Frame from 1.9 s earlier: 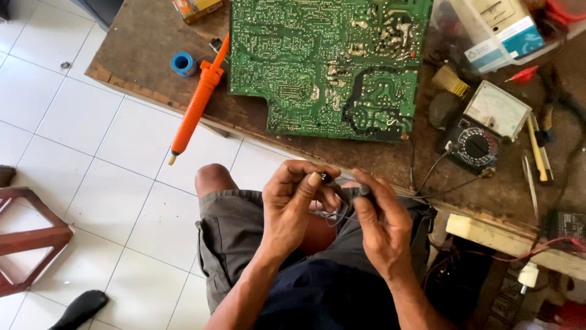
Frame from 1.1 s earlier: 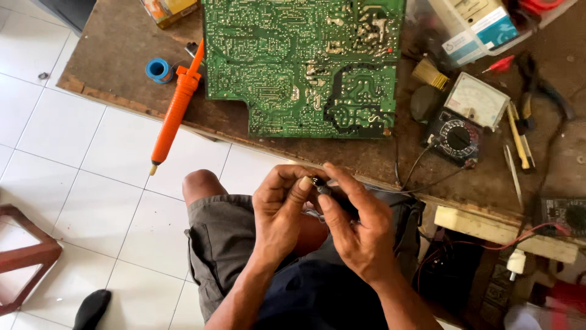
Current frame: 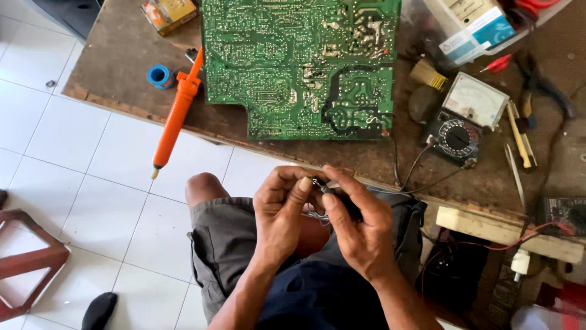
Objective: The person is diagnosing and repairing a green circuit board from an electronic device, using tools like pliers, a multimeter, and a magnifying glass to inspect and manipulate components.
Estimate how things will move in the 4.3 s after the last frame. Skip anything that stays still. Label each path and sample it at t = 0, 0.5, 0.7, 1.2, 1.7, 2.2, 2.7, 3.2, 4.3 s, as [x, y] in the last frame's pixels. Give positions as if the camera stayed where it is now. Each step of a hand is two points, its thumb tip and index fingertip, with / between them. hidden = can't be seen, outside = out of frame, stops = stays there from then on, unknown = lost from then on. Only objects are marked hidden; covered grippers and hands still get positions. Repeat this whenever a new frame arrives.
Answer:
small black electronic component: [314, 181] [310, 182] [309, 182] [313, 182] [310, 184] [287, 172] [304, 179] [303, 177] [310, 179]
black multimeter probe: [341, 199] [334, 198] [337, 196] [341, 198] [328, 198] [308, 185] [314, 195] [347, 190] [325, 191]
gray-tipped multimeter probe: [330, 192] [326, 190] [329, 190] [331, 191] [375, 165] [369, 183] [324, 187] [324, 180] [340, 196]
left hand: [308, 181]/[310, 182] [305, 183]/[307, 183] [303, 183]/[303, 182] [305, 181]/[305, 180] [303, 180]/[309, 179] [277, 171]/[281, 168] [296, 177]/[301, 175] [296, 174]/[302, 173] [305, 178]/[307, 181]
right hand: [329, 200]/[330, 171] [328, 198]/[329, 167] [327, 200]/[327, 169] [328, 202]/[326, 172] [347, 191]/[378, 143] [363, 193]/[361, 184] [326, 199]/[313, 192] [325, 190]/[331, 184] [327, 203]/[332, 165]

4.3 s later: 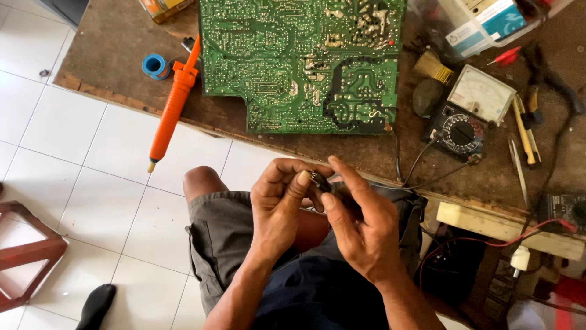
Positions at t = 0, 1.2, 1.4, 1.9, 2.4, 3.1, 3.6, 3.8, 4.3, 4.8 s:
gray-tipped multimeter probe: [342, 192] [351, 195] [351, 197] [348, 197] [352, 199] stops

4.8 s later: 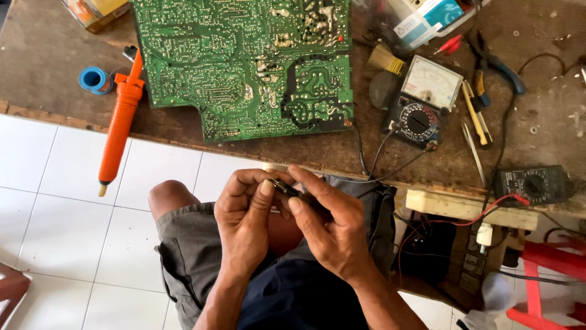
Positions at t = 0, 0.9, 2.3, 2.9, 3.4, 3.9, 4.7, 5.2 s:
small black electronic component: [275, 182] [270, 182] [275, 183] [273, 182] [286, 185] [293, 183] [308, 174] [345, 104]
black multimeter probe: [297, 194] [293, 191] [299, 196] [294, 193] [331, 182] [316, 185] [474, 93] hidden
gray-tipped multimeter probe: [314, 203] hidden hidden hidden [343, 191] [325, 199] [487, 90] hidden
left hand: [269, 185]/[271, 184] [264, 184]/[266, 184] [269, 185]/[271, 184] [268, 184]/[271, 184] [275, 182]/[278, 179] [288, 188]/[291, 179] [300, 179]/[300, 174] [339, 113]/[334, 101]
right hand: [293, 203]/[294, 168] [302, 201]/[302, 170] [295, 204]/[297, 171] [294, 203]/[293, 174] [301, 189]/[302, 181] [299, 188]/[300, 198] [465, 92]/[481, 106] [382, 103]/[388, 79]

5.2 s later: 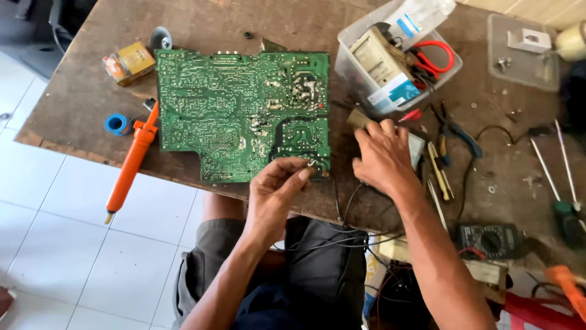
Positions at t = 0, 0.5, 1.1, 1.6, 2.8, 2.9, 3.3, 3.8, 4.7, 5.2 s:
small black electronic component: [312, 165] [337, 118] [354, 124] [399, 132] [373, 134] [374, 132] [375, 135] [377, 137] stops
round magnifying lens: hidden hidden [395, 167] [434, 184] [428, 158] [423, 157] [388, 158] [380, 198] [376, 191] [375, 191]
left hand: [306, 172]/[304, 162] [333, 120]/[331, 111] [348, 127]/[349, 121] [391, 136]/[393, 119] [363, 136]/[363, 110] [362, 135]/[362, 107] [369, 139]/[359, 102] [364, 140]/[355, 101] stops
right hand: [353, 159]/[359, 140] [363, 157]/[368, 133] [403, 159]/[412, 160] [435, 189]/[435, 180] [430, 177]/[431, 162] [428, 177]/[427, 164] [396, 182]/[392, 171] [376, 231]/[386, 219] [371, 223]/[383, 213] [371, 223]/[381, 212]

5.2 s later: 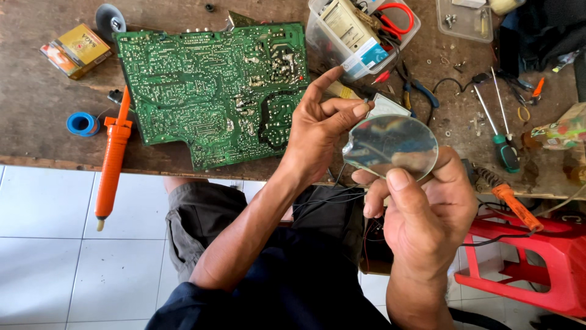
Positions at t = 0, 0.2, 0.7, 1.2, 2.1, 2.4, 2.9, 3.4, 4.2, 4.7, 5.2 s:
small black electronic component: [371, 105] [371, 104] [368, 104] [340, 113] [301, 158] [307, 159] [300, 132] [321, 117] [348, 106] stops
round magnifying lens: [391, 148] [392, 148] [390, 147] [393, 129] [344, 145] [336, 148] [355, 143] [368, 132] [370, 154] [365, 152] [366, 151]
left hand: [364, 109]/[343, 71] [362, 109]/[340, 71] [360, 107]/[339, 70] [337, 121]/[333, 95] [298, 163]/[297, 155] [302, 164]/[302, 159] [300, 136]/[295, 129] [318, 121]/[315, 111] [340, 109]/[336, 84] stops
right hand: [396, 175]/[400, 164] [398, 174]/[401, 165] [395, 174]/[397, 164] [397, 154]/[402, 144] unknown

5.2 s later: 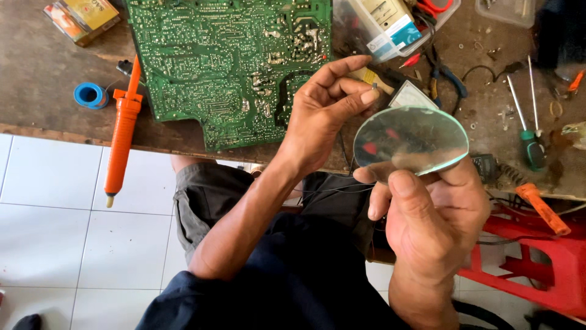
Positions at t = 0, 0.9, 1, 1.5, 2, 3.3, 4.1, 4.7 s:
small black electronic component: [375, 87] [375, 89] [374, 89] [311, 114] [296, 138] [309, 198] [304, 208] [296, 212]
round magnifying lens: [411, 142] [410, 144] [409, 143] [376, 96] [350, 79] [345, 85] stops
left hand: [372, 95]/[366, 62] [370, 97]/[365, 64] [368, 98]/[364, 65] [306, 119]/[306, 106] [297, 141]/[298, 135] [307, 200]/[308, 197] [299, 210]/[301, 216] [295, 214]/[293, 220]
right hand: [399, 176]/[403, 155] [399, 176]/[402, 153] [399, 174]/[404, 149] [375, 103]/[376, 102] [361, 91]/[367, 84] [312, 200]/[311, 204] [308, 212]/[307, 216] [301, 217]/[299, 219]

